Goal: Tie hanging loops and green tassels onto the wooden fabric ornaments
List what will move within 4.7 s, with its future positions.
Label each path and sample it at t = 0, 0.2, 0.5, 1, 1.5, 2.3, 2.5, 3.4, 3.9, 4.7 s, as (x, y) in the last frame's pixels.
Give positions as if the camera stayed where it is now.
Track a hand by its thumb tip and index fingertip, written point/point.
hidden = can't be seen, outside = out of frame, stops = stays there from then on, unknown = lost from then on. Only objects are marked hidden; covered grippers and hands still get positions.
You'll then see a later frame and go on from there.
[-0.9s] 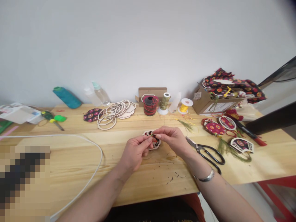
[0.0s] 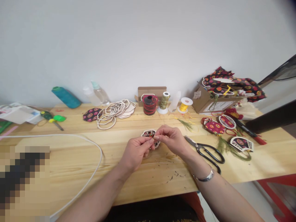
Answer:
thin olive-green cord: (154, 138) (155, 136) (155, 138) (156, 139) (156, 138) (151, 136) (150, 135) (144, 135) (148, 146) (147, 148)
left hand: (156, 139)/(156, 145) (156, 139)/(157, 142) (157, 140)/(156, 148) (157, 141)/(159, 146) (158, 142)/(159, 143) (151, 138)/(152, 135) (149, 137)/(149, 134) (143, 137)/(144, 136) (148, 149)/(149, 157) (149, 147)/(150, 154)
right hand: (154, 136)/(156, 139) (157, 132)/(154, 135) (156, 139)/(153, 136) (155, 138)/(156, 141) (156, 135)/(157, 138) (155, 139)/(147, 130) (155, 139)/(145, 134) (157, 131)/(154, 134) (168, 94)/(167, 95) unknown

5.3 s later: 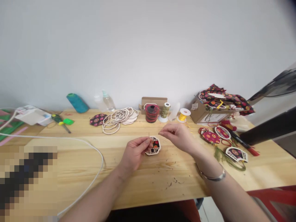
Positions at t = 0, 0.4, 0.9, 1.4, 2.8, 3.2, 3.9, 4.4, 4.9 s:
thin olive-green cord: (151, 138) (153, 140) (156, 141) (159, 141) (152, 144) (150, 144) (148, 147) (148, 149) (153, 145)
left hand: (152, 140)/(153, 141) (154, 142)/(156, 142) (156, 144)/(159, 144) (156, 145)/(158, 145) (153, 141)/(153, 145) (152, 140)/(152, 144) (153, 141)/(153, 144) (154, 143)/(155, 145) (153, 141)/(155, 142)
right hand: (162, 133)/(159, 137) (155, 140)/(153, 140) (155, 139)/(157, 142) (177, 124)/(178, 126) (154, 151)/(153, 155) (151, 157)/(153, 163) (143, 176)/(148, 179) (141, 187)/(146, 188) (160, 153)/(161, 162)

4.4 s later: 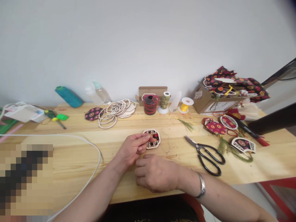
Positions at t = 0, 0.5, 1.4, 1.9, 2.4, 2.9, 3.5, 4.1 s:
black-handled scissors: (204, 152) (204, 152) (204, 152) (204, 154) (207, 156) (193, 164) (171, 159) (171, 157)
thin olive-green cord: (145, 143) (149, 139) (153, 137) (149, 139) (148, 138) (149, 138) (150, 139) (152, 139)
left hand: (152, 137)/(153, 139) (151, 135)/(153, 136) (154, 139)/(155, 140) (151, 137)/(151, 139) (151, 136)/(150, 138) (152, 137)/(152, 139) (153, 139)/(155, 141) (154, 141)/(155, 146)
right hand: (139, 182)/(145, 182) (156, 150)/(158, 159) (161, 128)/(157, 130) (208, 156)/(202, 148) (218, 162)/(212, 156) (187, 165)/(187, 160) (162, 164)/(174, 163) (163, 161)/(170, 166)

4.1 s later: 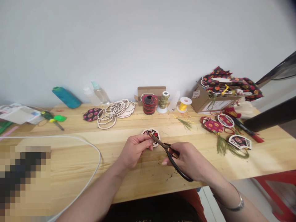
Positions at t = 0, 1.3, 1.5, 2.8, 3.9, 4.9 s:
black-handled scissors: (172, 155) (208, 150) (207, 149) (208, 145) stops
thin olive-green cord: (152, 138) (146, 136) (145, 136) (150, 134) (148, 136) (147, 136)
left hand: (154, 140)/(155, 145) (149, 133)/(150, 135) (149, 133)/(151, 136) (153, 135)/(155, 137) (151, 135)/(151, 139) (151, 134)/(152, 135)
right hand: (163, 159)/(170, 164) (204, 147)/(214, 155) (207, 150)/(213, 155) (155, 131)/(155, 135) (163, 134)/(161, 138) (156, 140)/(157, 144)

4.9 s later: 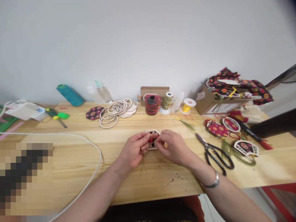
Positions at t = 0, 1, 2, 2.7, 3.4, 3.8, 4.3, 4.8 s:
thin olive-green cord: (149, 138) (150, 137) (152, 138) (155, 138) (156, 138) (156, 139) (157, 139) (161, 139)
left hand: (153, 136)/(155, 136) (152, 135)/(152, 138) (154, 136)/(155, 138) (157, 140)/(157, 143) (158, 141)/(157, 145) (158, 141)/(157, 146) (158, 142)/(159, 145) (160, 143)/(160, 146)
right hand: (158, 142)/(159, 147) (158, 139)/(159, 147) (157, 148)/(156, 149) (158, 136)/(158, 138) (158, 133)/(156, 138) (158, 141)/(155, 137) (158, 138)/(160, 139) (169, 126)/(171, 129)

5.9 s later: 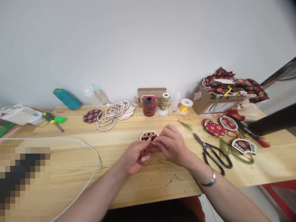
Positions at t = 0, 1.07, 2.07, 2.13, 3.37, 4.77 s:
black-handled scissors: (211, 152) (211, 152) (211, 152) (211, 152) (209, 154) (167, 148)
thin olive-green cord: (151, 142) (147, 142) (145, 147) (145, 147) (146, 139) (147, 137)
left hand: (153, 139)/(159, 146) (151, 139)/(151, 141) stops
right hand: (156, 141)/(154, 144) (145, 167)/(148, 170) (139, 186)/(143, 185) (139, 187)/(143, 185) (218, 160)/(213, 151) (162, 147)/(161, 158)

